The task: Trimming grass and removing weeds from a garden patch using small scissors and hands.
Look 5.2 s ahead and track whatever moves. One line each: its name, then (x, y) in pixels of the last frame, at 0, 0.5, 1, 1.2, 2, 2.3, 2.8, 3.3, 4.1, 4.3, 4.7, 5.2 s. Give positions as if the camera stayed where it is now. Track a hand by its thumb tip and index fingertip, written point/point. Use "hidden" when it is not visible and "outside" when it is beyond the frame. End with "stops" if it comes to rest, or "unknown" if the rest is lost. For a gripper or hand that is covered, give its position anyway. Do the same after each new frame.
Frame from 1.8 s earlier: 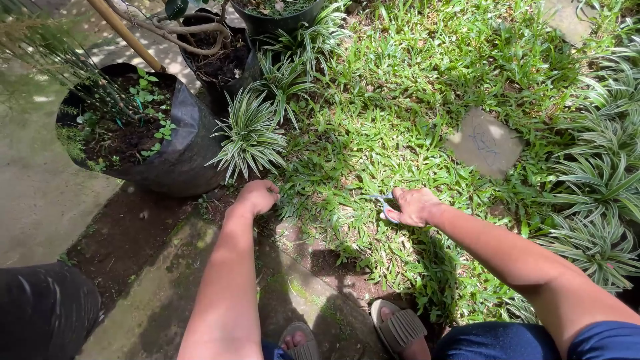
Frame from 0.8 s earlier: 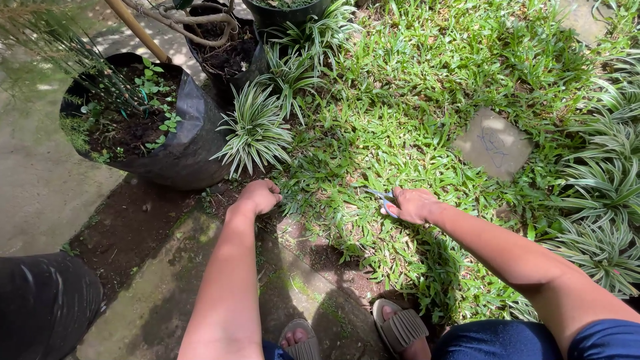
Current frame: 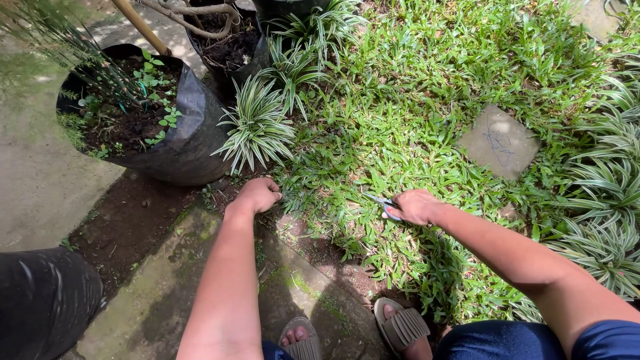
left hand: (279, 197)/(277, 193) (282, 196)/(280, 192) (280, 197)/(276, 194) (282, 199)/(279, 194) (278, 198)/(275, 194) (276, 199)/(273, 196) (279, 200)/(276, 196) (287, 197)/(284, 193) (285, 197)/(281, 193) (283, 199)/(281, 194) (289, 180)/(298, 180) (316, 195)/(321, 191)
right hand: (391, 211)/(404, 215) (395, 215)/(409, 214) (403, 207)/(410, 209) (396, 218)/(410, 209) (395, 216)/(408, 207) (398, 211)/(407, 208) (395, 215)/(407, 207) (397, 216)/(410, 205) (401, 213)/(410, 201) (399, 211)/(405, 204) (388, 212)/(402, 204) (394, 206)/(400, 215)

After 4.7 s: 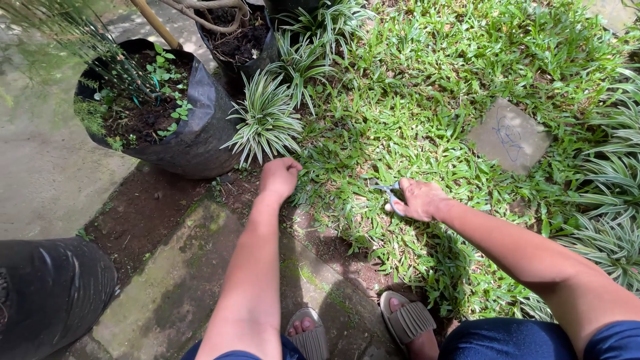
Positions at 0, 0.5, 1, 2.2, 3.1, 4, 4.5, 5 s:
small scissors with gray and red handles: (389, 193) (398, 192) (416, 217) (405, 185) (404, 195) (398, 179) (411, 160) (421, 145)
left hand: (296, 174)/(305, 174) (323, 190)/(328, 186) (331, 189)/(333, 189) (337, 183)/(339, 177) (341, 197)/(341, 190) (346, 195)/(347, 191) (363, 168)/(365, 166) (365, 143)/(361, 140)
right hand: (395, 207)/(409, 199) (401, 200)/(407, 210) (416, 227)/(423, 237) (409, 193)/(418, 196) (403, 204)/(419, 203) (399, 187)/(407, 194) (408, 170)/(414, 177) (421, 153)/(419, 161)

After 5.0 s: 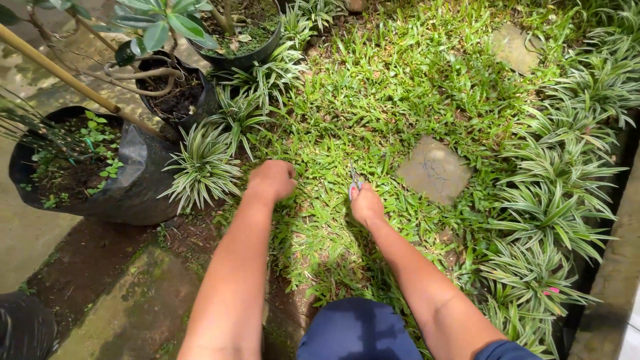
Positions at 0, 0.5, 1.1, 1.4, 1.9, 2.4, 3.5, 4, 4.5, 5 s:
small scissors with gray and red handles: (355, 182) (362, 160) (394, 211) (389, 211) (409, 290) (445, 222) (454, 239) (459, 230) (466, 241) (463, 235)
left hand: (295, 185)/(294, 182) (301, 180)/(303, 179) (351, 204)/(353, 204) (333, 205)/(335, 204) (379, 235)/(381, 236) (348, 202)/(354, 205) (380, 213)/(386, 198) (392, 224)/(401, 206) (391, 229)/(399, 214) (389, 231)/(394, 217)
right hand: (354, 190)/(355, 196) (357, 170)/(376, 173) (395, 212)/(409, 213) (387, 216)/(397, 218) (411, 304)/(422, 305) (441, 226)/(453, 236) (445, 239)/(465, 254) (450, 224)/(451, 245) (461, 233)/(462, 257) (456, 243)/(460, 252)

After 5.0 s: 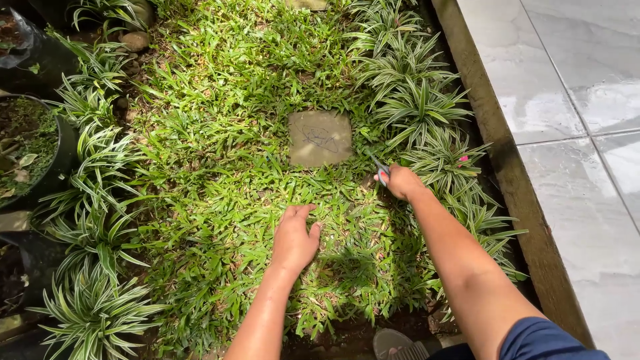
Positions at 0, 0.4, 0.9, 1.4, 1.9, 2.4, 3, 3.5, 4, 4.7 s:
small scissors with gray and red handles: (381, 169) (364, 188) (360, 191) (354, 195) (359, 199) (354, 193) (355, 201) (358, 196) (341, 195) (330, 215)
left hand: (318, 226)/(314, 209) (316, 227)/(314, 207) (314, 229)/(313, 210) (312, 225)/(310, 207) (315, 226)/(312, 208) (310, 228)/(309, 209) (310, 230)/(310, 210) (281, 218)/(280, 200) (261, 229)/(259, 221) (264, 235)/(265, 231)
right hand: (381, 180)/(390, 183) (362, 196)/(379, 188) (353, 194)/(366, 205) (343, 194)/(357, 209) (350, 203)/(367, 214) (347, 197)/(363, 202) (348, 212)/(365, 211) (346, 205)/(368, 196) (343, 205)/(350, 204) (338, 224)/(349, 222)

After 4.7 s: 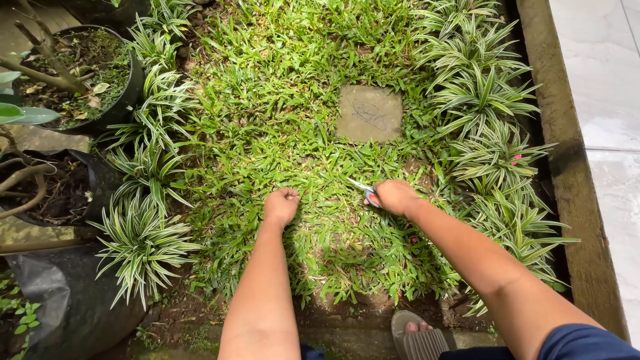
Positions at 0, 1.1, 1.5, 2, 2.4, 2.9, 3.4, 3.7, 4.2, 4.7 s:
small scissors with gray and red handles: (366, 191) (371, 194) (362, 189) (366, 202) (371, 203) (379, 185) (374, 210) (380, 180) (365, 201) (362, 206)
left hand: (298, 200)/(299, 196) (300, 207)/(300, 208) (295, 205)/(298, 205) (304, 205)/(309, 202) (297, 214)/(309, 203) (306, 207)/(303, 197) (301, 204)/(302, 201) (293, 200)/(295, 198) stops
right hand: (373, 202)/(383, 202) (378, 204)/(388, 194) (371, 202)/(381, 196) (373, 214)/(383, 207) (369, 227)/(382, 200) (387, 198)/(396, 188) (382, 216)/(391, 213) (388, 193)/(396, 191) (371, 212)/(380, 207) (369, 220)/(378, 207)

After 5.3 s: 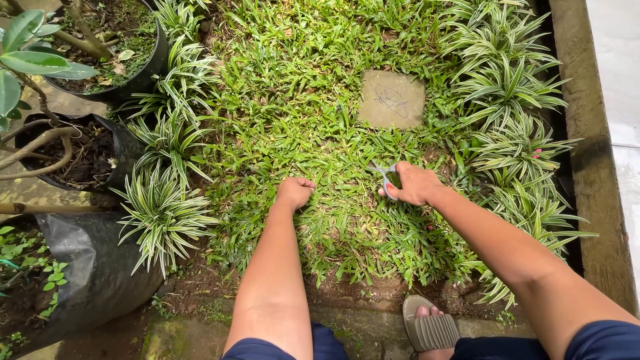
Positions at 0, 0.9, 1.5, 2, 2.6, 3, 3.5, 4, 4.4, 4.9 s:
small scissors with gray and red handles: (385, 178) (387, 198) (388, 190) (384, 189) (385, 188) (407, 190) (459, 169) (496, 131) (482, 113) (453, 152)
left hand: (312, 192)/(316, 187) (318, 195)/(315, 185) (319, 198)/(316, 188) (318, 198)/(315, 188) (321, 199)/(319, 188) (329, 193)/(326, 185) (349, 147)/(345, 152) (336, 160)/(339, 160) (328, 155)/(323, 158) (330, 140)/(331, 143)
right hand: (386, 188)/(400, 181) (391, 208)/(403, 198) (395, 198)/(403, 197) (389, 196)/(398, 197) (393, 197)/(401, 197) (410, 198)/(420, 197) (462, 177)/(470, 177) (496, 128)/(486, 145) (473, 117)/(465, 131) (457, 158)/(461, 159)

